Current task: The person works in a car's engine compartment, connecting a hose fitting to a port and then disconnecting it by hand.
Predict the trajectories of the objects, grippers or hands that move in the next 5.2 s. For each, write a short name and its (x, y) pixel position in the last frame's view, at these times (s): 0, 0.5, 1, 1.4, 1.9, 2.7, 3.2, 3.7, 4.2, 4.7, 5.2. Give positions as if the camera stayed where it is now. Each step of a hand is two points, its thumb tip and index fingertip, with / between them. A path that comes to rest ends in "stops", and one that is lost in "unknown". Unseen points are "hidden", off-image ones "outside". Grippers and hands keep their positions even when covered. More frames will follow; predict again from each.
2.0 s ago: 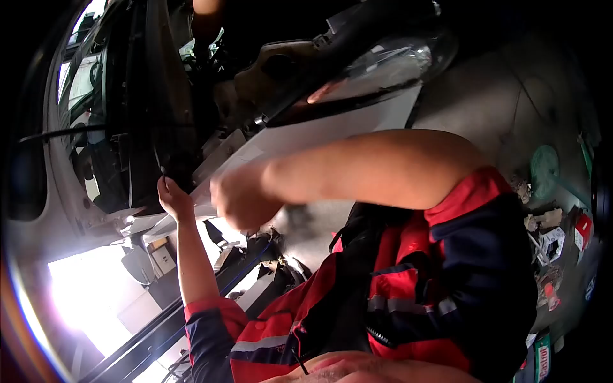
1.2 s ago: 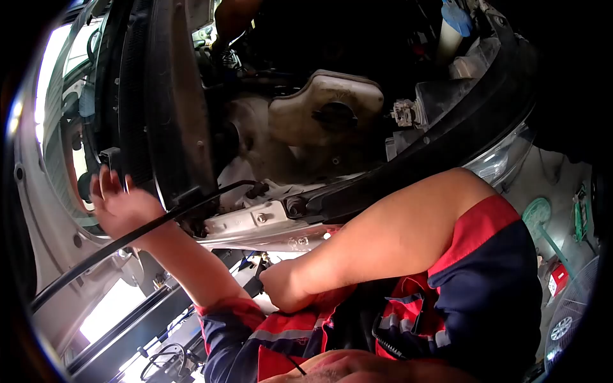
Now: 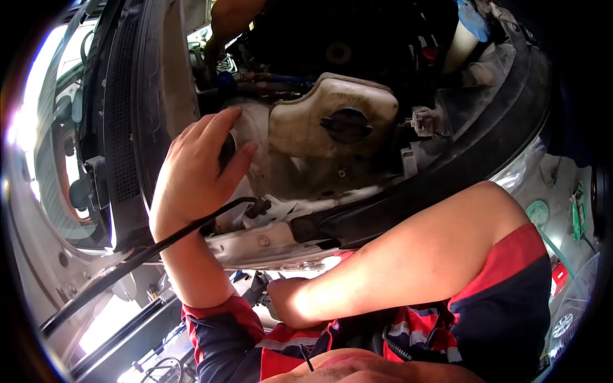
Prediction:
right hand: (299, 315)/(288, 303) (308, 313)/(302, 306) (292, 318)/(287, 309) (290, 315)/(287, 308) (292, 316)/(287, 302) (296, 318)/(288, 298) (301, 316)/(296, 304) (298, 315)/(288, 297) (294, 316)/(286, 296) (298, 313)/(287, 297) (292, 316)/(293, 310)

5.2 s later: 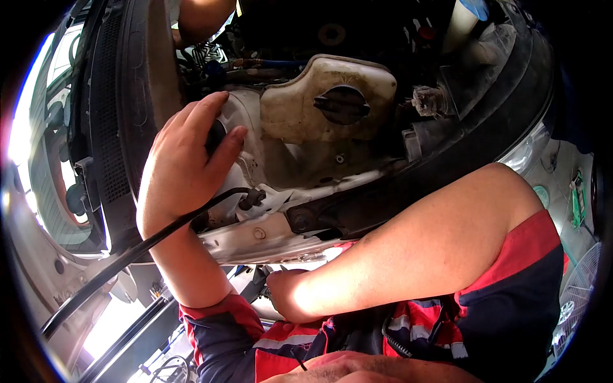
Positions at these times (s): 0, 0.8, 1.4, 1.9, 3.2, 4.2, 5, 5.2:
right hand: (294, 312)/(294, 305) (300, 305)/(300, 298) (297, 310)/(298, 302) (303, 306)/(300, 300) (302, 305)/(293, 293) (301, 308)/(291, 291) (293, 308)/(286, 281) (299, 304)/(290, 287)

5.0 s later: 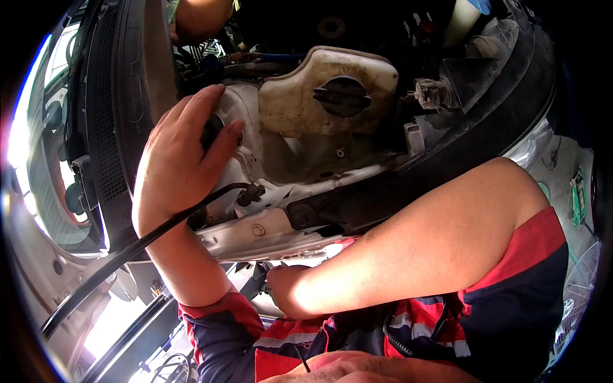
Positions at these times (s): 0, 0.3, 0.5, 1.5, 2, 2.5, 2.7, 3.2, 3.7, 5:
right hand: (294, 305)/(286, 278) (300, 301)/(291, 284) (304, 300)/(297, 291) (309, 298)/(295, 290) (311, 301)/(302, 296) (310, 302)/(299, 296) (296, 303)/(293, 292) (306, 303)/(300, 294) stops

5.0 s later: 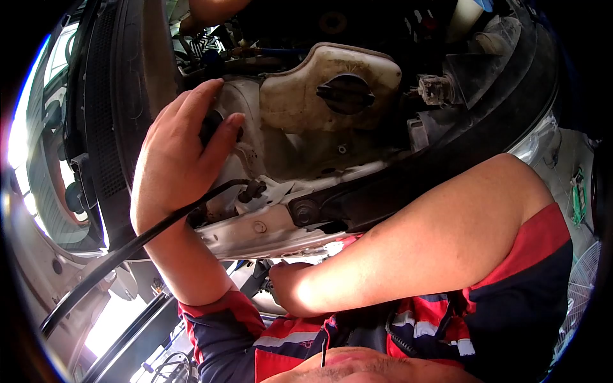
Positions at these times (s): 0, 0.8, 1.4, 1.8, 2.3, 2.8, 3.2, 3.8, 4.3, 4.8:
right hand: (307, 299)/(302, 292) (306, 301)/(301, 290) (308, 300)/(303, 292) (302, 298)/(299, 293) (453, 125)/(461, 124) (489, 86)/(503, 91) (488, 86)/(501, 94) (297, 295)/(302, 296) (298, 295)/(303, 296) (407, 175)/(424, 177)

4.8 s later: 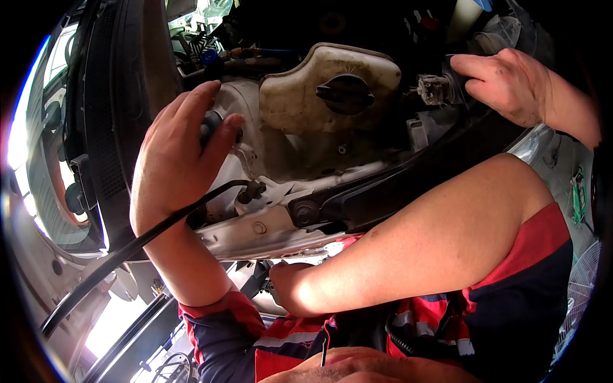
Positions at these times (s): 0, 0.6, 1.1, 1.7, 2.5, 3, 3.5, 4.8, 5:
left hand: (231, 118)/(215, 84) (230, 119)/(215, 84) (232, 118)/(215, 84) (233, 118)/(214, 85) (230, 119)/(212, 85) (231, 119)/(212, 85) (228, 117)/(209, 88) (229, 138)/(229, 118) (226, 137)/(224, 119)
right hand: (407, 177)/(424, 179) (482, 85)/(496, 90) (487, 88)/(499, 91) (462, 127)/(468, 121) (309, 300)/(305, 294) (312, 297)/(308, 292) (308, 278)/(306, 273) (295, 296)/(296, 291) (293, 295)/(294, 290)

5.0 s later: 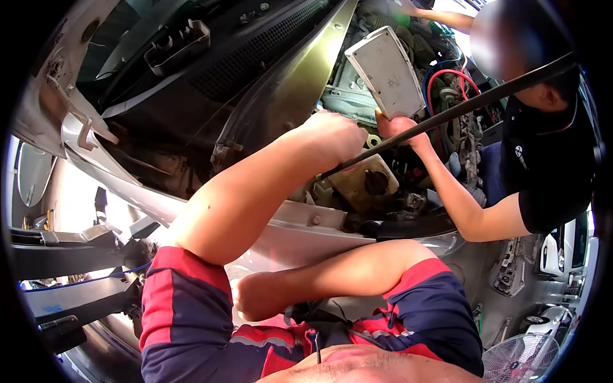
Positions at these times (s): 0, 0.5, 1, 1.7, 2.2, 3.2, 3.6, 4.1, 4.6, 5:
left hand: (357, 158)/(349, 148) (352, 145)/(348, 139) (351, 140)/(349, 138) (352, 150)/(352, 138) (349, 141)/(348, 136) (353, 154)/(352, 134) (350, 152)/(351, 133) (348, 142)/(347, 135) stops

